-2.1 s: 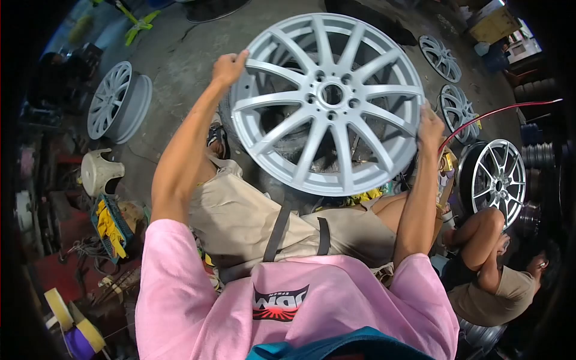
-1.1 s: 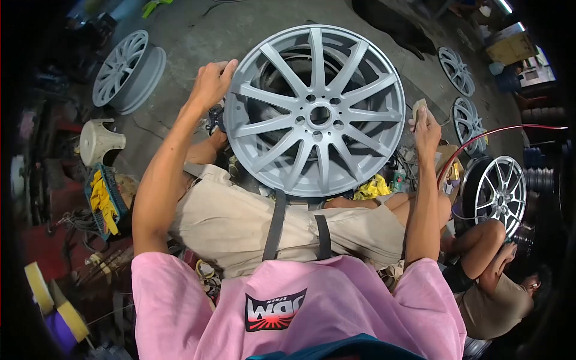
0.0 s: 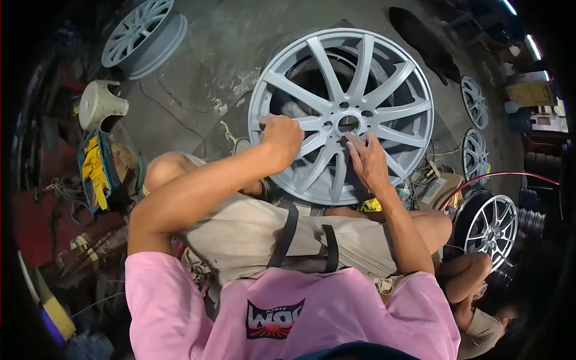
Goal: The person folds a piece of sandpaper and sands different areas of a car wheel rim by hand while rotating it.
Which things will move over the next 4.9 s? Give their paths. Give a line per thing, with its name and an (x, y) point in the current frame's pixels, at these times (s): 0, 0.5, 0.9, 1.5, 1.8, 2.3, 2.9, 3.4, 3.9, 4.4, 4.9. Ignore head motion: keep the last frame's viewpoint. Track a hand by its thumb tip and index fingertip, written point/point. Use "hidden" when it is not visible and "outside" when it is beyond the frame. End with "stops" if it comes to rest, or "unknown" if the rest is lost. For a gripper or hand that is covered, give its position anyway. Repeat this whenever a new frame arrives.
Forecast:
small worn beige sandpaper: (358, 139) (351, 147) (345, 145) (347, 168) (347, 197) hidden hidden hidden hidden hidden hidden
white sandpaper with blue print: hidden hidden hidden hidden hidden hidden hidden hidden (307, 204) (325, 175) (335, 192)
left hand: (281, 143)/(277, 136) (296, 80)/(286, 77) (269, 91)/(263, 80) (257, 97)/(247, 93) (260, 117)/(248, 113) (208, 193)/(202, 185) (239, 146)/(184, 152) (262, 197)/(238, 183) (294, 176)/(276, 168) (320, 166)/(319, 163) (333, 175)/(336, 177)
right hand: (350, 147)/(349, 135) (348, 161)/(344, 145) (344, 152)/(349, 153) (348, 173)/(347, 170) (345, 196)/(353, 204) (308, 233)/(316, 231) (276, 201)/(277, 198) (282, 205)/(285, 202) (322, 206)/(320, 211) (349, 186)/(353, 181) (350, 192)/(346, 181)

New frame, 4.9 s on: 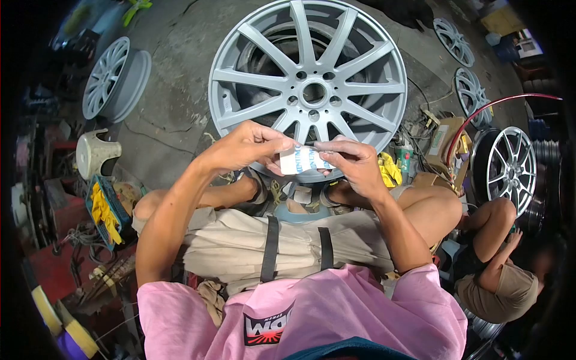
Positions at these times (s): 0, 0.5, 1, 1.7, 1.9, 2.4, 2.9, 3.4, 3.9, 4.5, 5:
white sandpaper with blue print: (304, 160) (303, 163) (306, 167) (307, 171) (307, 176) (308, 169) (307, 169) (309, 168) (309, 163) stops
left hand: (292, 142)/(300, 144) (297, 153)/(300, 153) (296, 156)/(298, 154) (305, 155)/(309, 168) (304, 161)/(302, 173) (306, 157)/(309, 169) (302, 154)/(300, 169) (303, 154)/(306, 167) (305, 154)/(306, 166) (307, 153)/(307, 167) (303, 155)/(301, 164)
right hand: (323, 156)/(315, 146) (317, 159)/(311, 150) (315, 157)/(309, 154) (317, 160)/(311, 156) (314, 164)/(309, 163) (314, 162)/(313, 153) (316, 157)/(311, 154) (317, 159)/(312, 155) (317, 161)/(312, 151) (319, 157)/(311, 154) (316, 160)/(309, 156)

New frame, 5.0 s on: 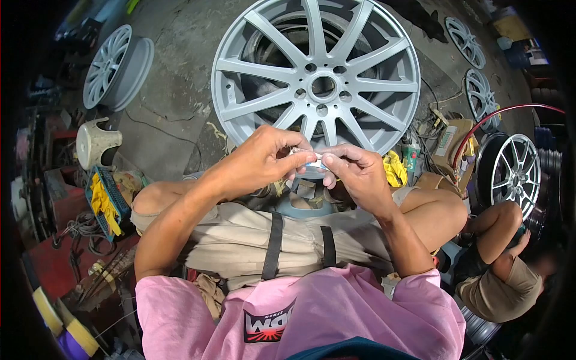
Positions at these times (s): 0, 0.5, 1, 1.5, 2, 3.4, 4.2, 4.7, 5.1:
white sandpaper with blue print: (313, 161) (321, 165) (347, 128) (335, 103) (336, 98) (319, 155) (314, 169) (315, 175) (317, 177)
left hand: (312, 156)/(309, 165) (311, 154)/(307, 166) (282, 120)/(279, 102) (253, 115)/(246, 105) (242, 120)/(234, 111) (306, 155)/(306, 146) (304, 157)/(302, 159) (311, 161)/(307, 164) (310, 165)/(305, 169)
right hand: (324, 161)/(317, 156) (323, 171)/(319, 158) (343, 134)/(343, 126) (341, 117)/(338, 113) (339, 113)/(336, 110) (332, 154)/(325, 158) (325, 162)/(321, 158) (328, 166)/(326, 162) (328, 169)/(327, 165)

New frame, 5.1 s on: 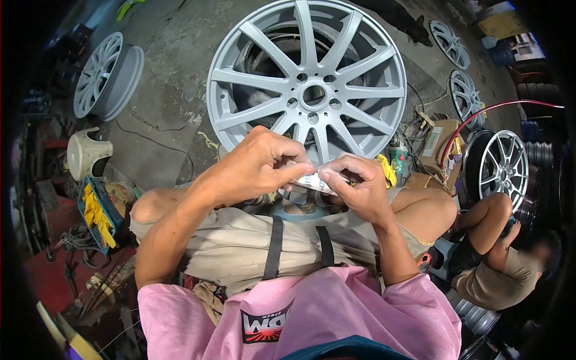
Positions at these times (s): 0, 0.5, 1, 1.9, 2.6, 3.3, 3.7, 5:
white sandpaper with blue print: (314, 182) (311, 188) (310, 185) (307, 171) (309, 162) (317, 163) (307, 166) (331, 94)
left hand: (308, 171)/(303, 175) (306, 181)/(297, 178) (311, 177)/(309, 184) (310, 165)/(299, 168) (310, 154)/(304, 166) (302, 161)/(299, 165) (303, 159)/(305, 169) (262, 129)/(257, 123)
right hand: (324, 174)/(322, 171) (320, 180)/(321, 177) (322, 178)/(322, 171) (318, 168)/(315, 161) (324, 163)/(318, 152) (317, 167)/(316, 159) (322, 179)/(313, 159) (340, 104)/(338, 100)

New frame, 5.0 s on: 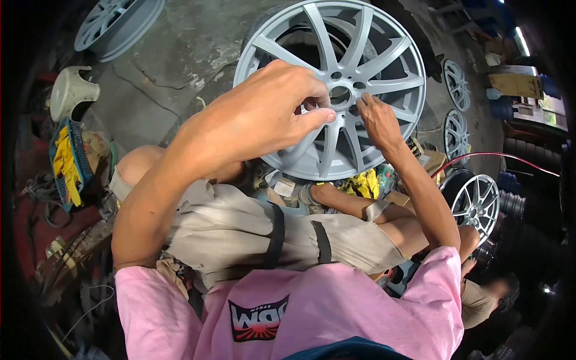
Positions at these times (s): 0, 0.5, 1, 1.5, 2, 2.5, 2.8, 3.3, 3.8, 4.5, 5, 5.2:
white sandpaper with blue print: (359, 101) (361, 93) (362, 95) (362, 94) (350, 120) (330, 111) (329, 109) (328, 107) (330, 110) (360, 126) (350, 115) (347, 115)
left hand: (331, 116)/(320, 107) (328, 122)/(316, 115) (313, 117)/(303, 106) (317, 116)/(303, 110) (315, 110)/(298, 102) (312, 109)/(297, 97) (314, 115)/(298, 106) (309, 111)/(292, 105) (308, 111)/(291, 103) stops
right hand: (364, 113)/(364, 108) (368, 108)/(365, 101) (369, 107)/(368, 102) (367, 104)/(367, 98) (344, 124)/(348, 128) (324, 112)/(332, 115) (323, 111)/(328, 114) (321, 108)/(326, 110) (322, 110)/(327, 114) (354, 125)/(358, 131) (346, 120)/(352, 121) (344, 120)/(351, 121)

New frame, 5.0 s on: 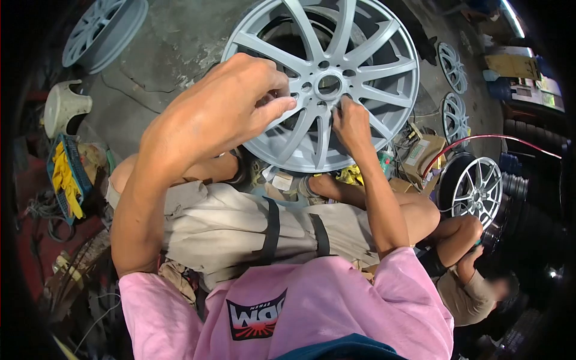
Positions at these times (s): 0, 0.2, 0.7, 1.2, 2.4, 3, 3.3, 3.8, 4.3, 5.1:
white sandpaper with blue print: (341, 104) (339, 104) (345, 106) (359, 82) (324, 93) (332, 86) (336, 83) (343, 78) (347, 76) (290, 151)
left hand: (288, 104)/(273, 98) (290, 104)/(275, 96) (285, 103)/(271, 94) (290, 99)/(274, 91) (290, 104)/(279, 98) (298, 107)/(285, 99) (270, 97)/(259, 91) (274, 101)/(263, 94) (276, 99)/(264, 92) (256, 86)/(245, 80)
right hand: (337, 109)/(343, 110) (336, 110)/(343, 110) (343, 109)/(345, 113) (355, 79)/(361, 85) (318, 85)/(322, 91) (309, 73)/(315, 75) (309, 77)/(315, 82) (343, 80)/(345, 87) (347, 75)/(351, 79) (302, 142)/(302, 145)

